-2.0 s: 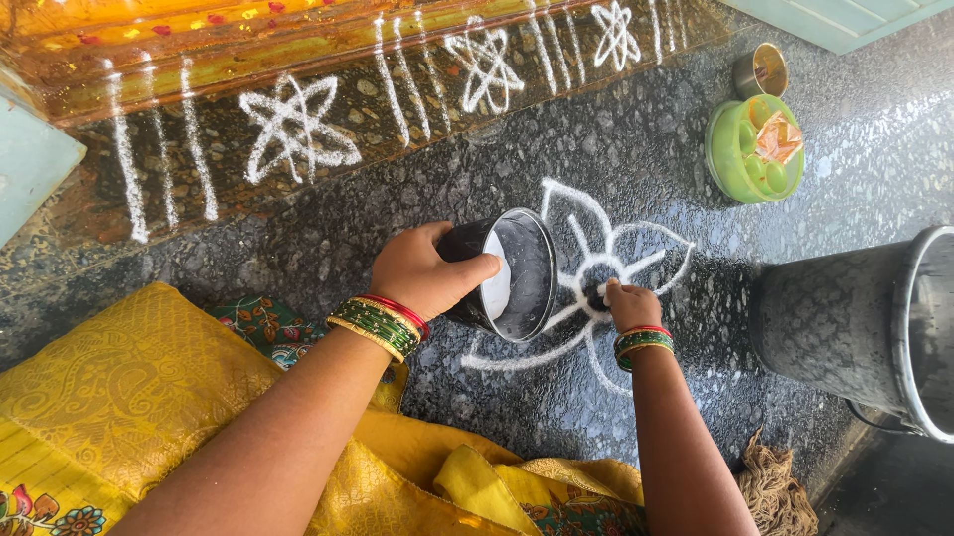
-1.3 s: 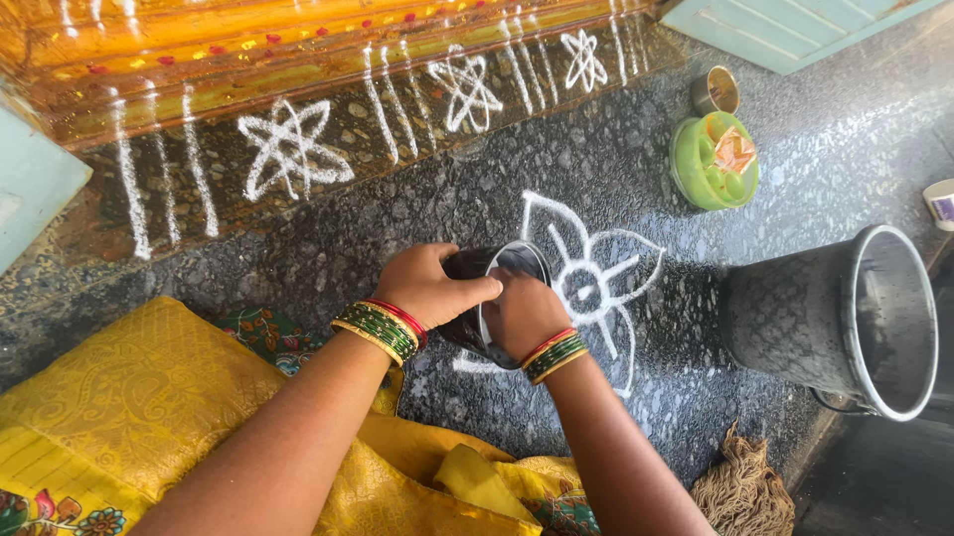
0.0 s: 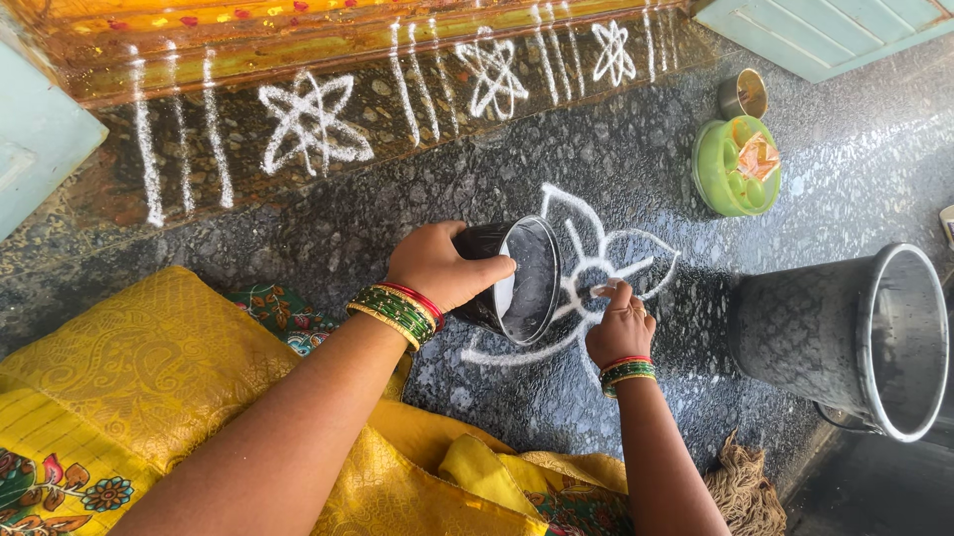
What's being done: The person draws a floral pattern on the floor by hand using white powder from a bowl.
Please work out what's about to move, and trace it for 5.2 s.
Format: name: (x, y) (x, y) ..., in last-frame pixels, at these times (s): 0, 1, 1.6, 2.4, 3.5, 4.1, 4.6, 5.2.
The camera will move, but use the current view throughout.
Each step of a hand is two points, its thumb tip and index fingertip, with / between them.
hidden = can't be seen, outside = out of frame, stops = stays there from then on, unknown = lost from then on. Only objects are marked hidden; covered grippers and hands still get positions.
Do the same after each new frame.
black bowl of white powder: (507, 280) (510, 281) (499, 270) (484, 205) (475, 212) (474, 222) (444, 177) (453, 172)
left hand: (507, 269)/(482, 259) (510, 270)/(484, 257) (502, 262)/(477, 251) (482, 203)/(457, 197) (482, 213)/(448, 201) (482, 229)/(451, 208) (457, 187)/(414, 164) (462, 180)/(420, 156)
right hand: (608, 328)/(610, 284) (555, 290)/(551, 274) (529, 266)/(523, 263) (621, 249)/(619, 252) (527, 221)/(519, 218) (515, 246)/(509, 241) (562, 284)/(565, 286) (562, 148)/(569, 156)

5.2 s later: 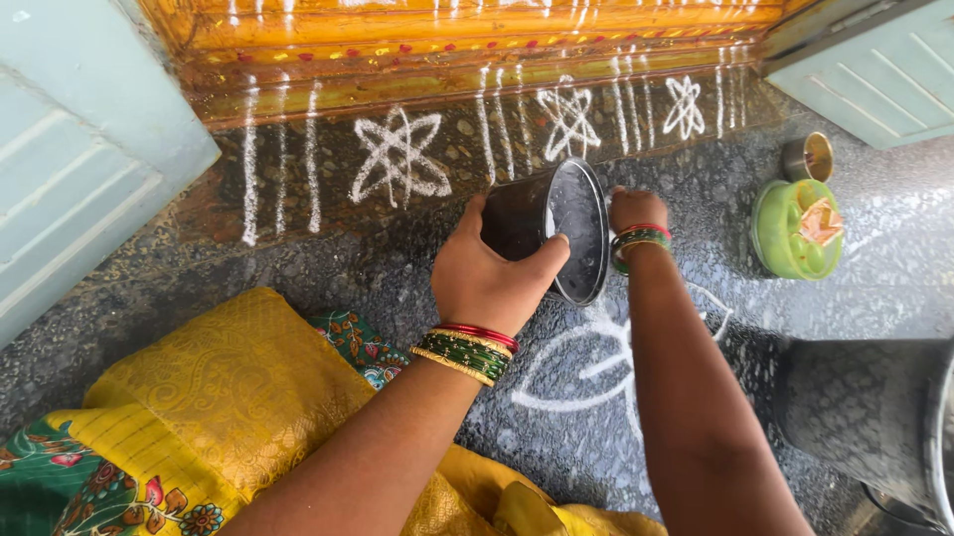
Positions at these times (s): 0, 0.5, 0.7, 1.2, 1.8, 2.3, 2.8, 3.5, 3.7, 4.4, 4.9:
black bowl of white powder: (549, 228) (550, 256) (553, 288) (554, 275) (558, 244) (558, 245) (561, 251) (576, 301) (574, 297) (583, 296) (583, 298)
left hand: (561, 238)/(514, 208) (561, 274)/(504, 226) (562, 305)/(508, 245) (563, 284)/(527, 256) (567, 253)/(528, 223) (568, 255)/(531, 226) (569, 261)/(524, 229) (582, 299)/(546, 270) (581, 300)/(550, 275) stops
right hand: (616, 191)/(621, 199) (557, 290)/(552, 285) (552, 332)/(549, 324) (604, 297)/(600, 292) (605, 317)/(601, 322) (487, 397)/(500, 392) (608, 312)/(609, 322) (625, 320)/(631, 322) (646, 351)/(649, 361) (591, 409)/(593, 420) (493, 396)/(504, 407)

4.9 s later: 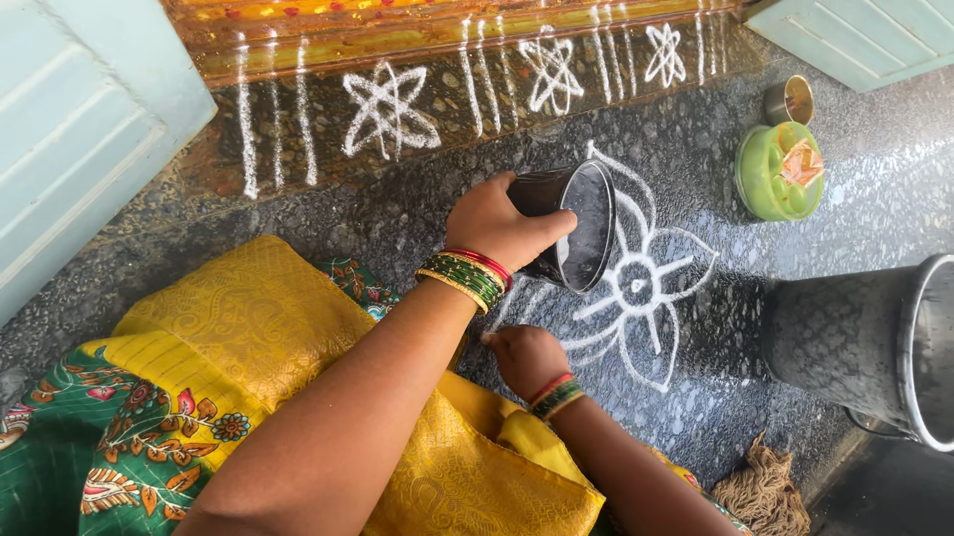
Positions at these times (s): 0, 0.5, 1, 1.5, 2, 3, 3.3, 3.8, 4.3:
black bowl of white powder: (563, 223) (515, 251) (578, 479) (579, 496) (623, 531) (581, 182) (541, 156) (533, 130) (532, 131)
left hand: (566, 222)/(533, 209) (515, 253)/(487, 238) (571, 479)/(545, 440) (576, 504)/(539, 459) (637, 529)/(592, 476) (566, 181)/(524, 178) (523, 153)/(483, 155) (516, 129)/(481, 138) (513, 129)/(481, 136)
right hand: (489, 337)/(500, 349) (616, 379)/(612, 406) (560, 480)/(573, 476) (579, 501)/(582, 498) (597, 493)/(596, 484) (546, 271)/(545, 272) (583, 256)/(579, 262) (569, 210)/(571, 217) (577, 208)/(575, 225)

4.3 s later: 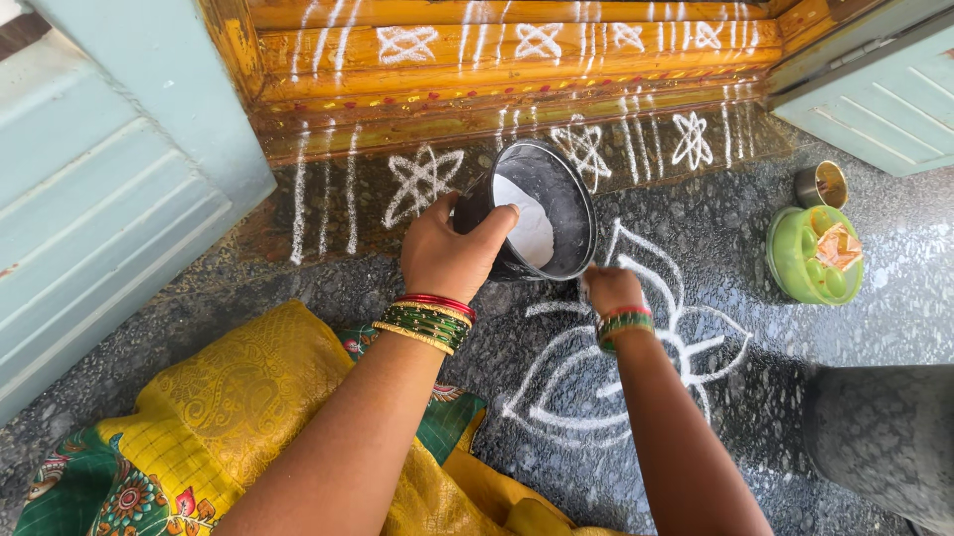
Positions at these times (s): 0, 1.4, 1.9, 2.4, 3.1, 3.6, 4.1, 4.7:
black bowl of white powder: (528, 211) (519, 223) (518, 213) (520, 215) (525, 217) (534, 245) (540, 252) (542, 254)
left hand: (510, 211)/(488, 213) (517, 231)/(486, 216) (515, 216)/(486, 205) (516, 217)/(486, 207) (523, 219)/(492, 209) (535, 243)/(507, 221) (544, 256)/(516, 235) (544, 258)/(517, 240)
right hand: (593, 271)/(591, 286) (594, 250)/(595, 260) (535, 315)/(537, 314) (600, 303)/(604, 314) (550, 305)/(550, 307) (565, 253)/(570, 265) (552, 265)/(555, 262) (542, 279)/(554, 269)

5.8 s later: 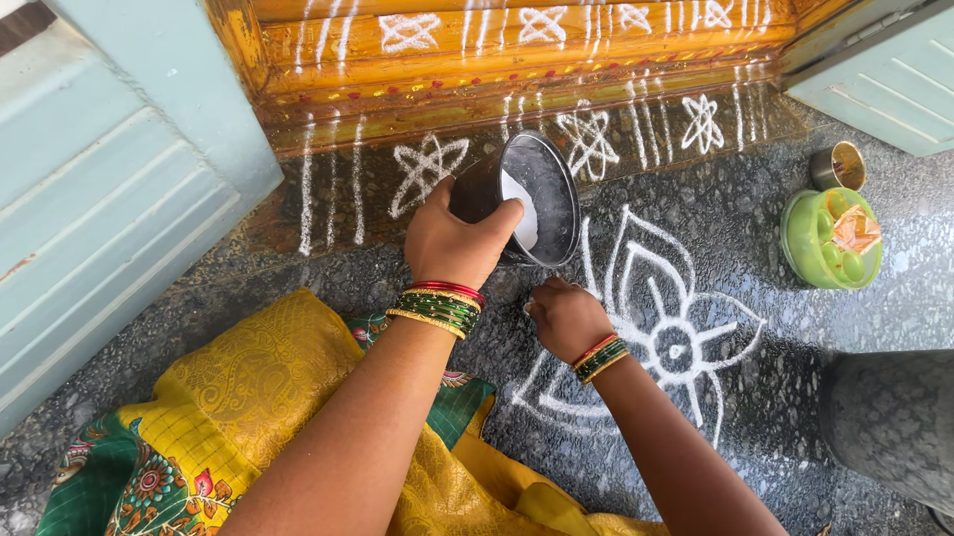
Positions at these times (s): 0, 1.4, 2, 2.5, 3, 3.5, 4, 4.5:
black bowl of white powder: (519, 201) (525, 198) (522, 198) (527, 218) (538, 225) (498, 173) stops
left hand: (517, 202)/(487, 191) (518, 202)/(490, 193) (517, 201)/(488, 193) (523, 219)/(499, 211) (539, 230)/(510, 214) (491, 187)/(465, 173) stops
right hand: (534, 306)/(539, 307) (589, 241)/(590, 248) (530, 307)/(546, 311) (574, 225)/(585, 245) (557, 241)/(558, 239) (583, 259)/(585, 261) (573, 235)/(574, 243) (538, 235)/(545, 246)

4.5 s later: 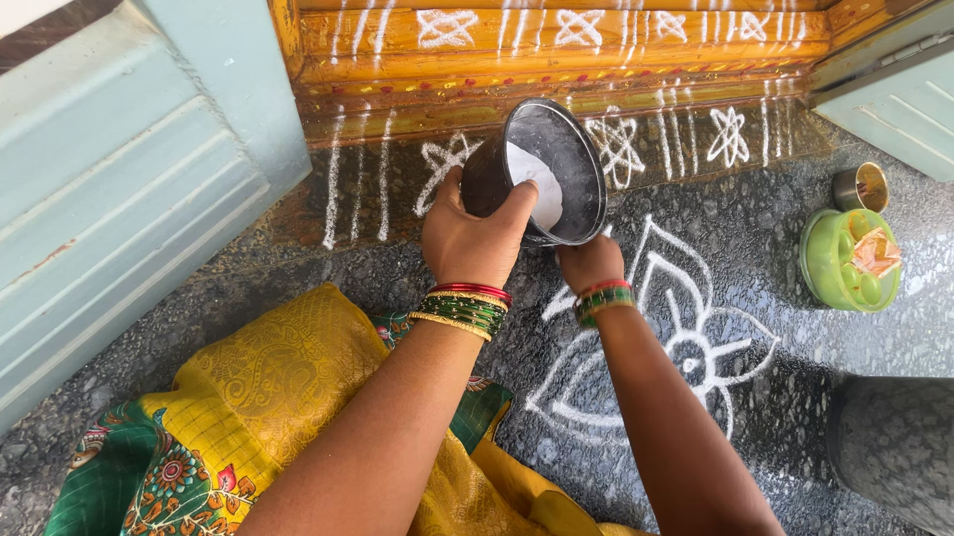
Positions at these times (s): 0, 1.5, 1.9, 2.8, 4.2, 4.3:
black bowl of white powder: (535, 173) (604, 319) (604, 327) (559, 280) (586, 357) (585, 352)
left hand: (529, 185)/(503, 170) (594, 303)/(575, 296) (590, 304)/(576, 302) (538, 261)/(522, 249) (570, 330)/(556, 302) (568, 326)/(553, 300)
right hand: (558, 238)/(563, 250) (606, 337)/(602, 333) (670, 335)/(664, 332) (750, 316)/(747, 317) (648, 381)/(645, 382) (681, 383)/(677, 385)

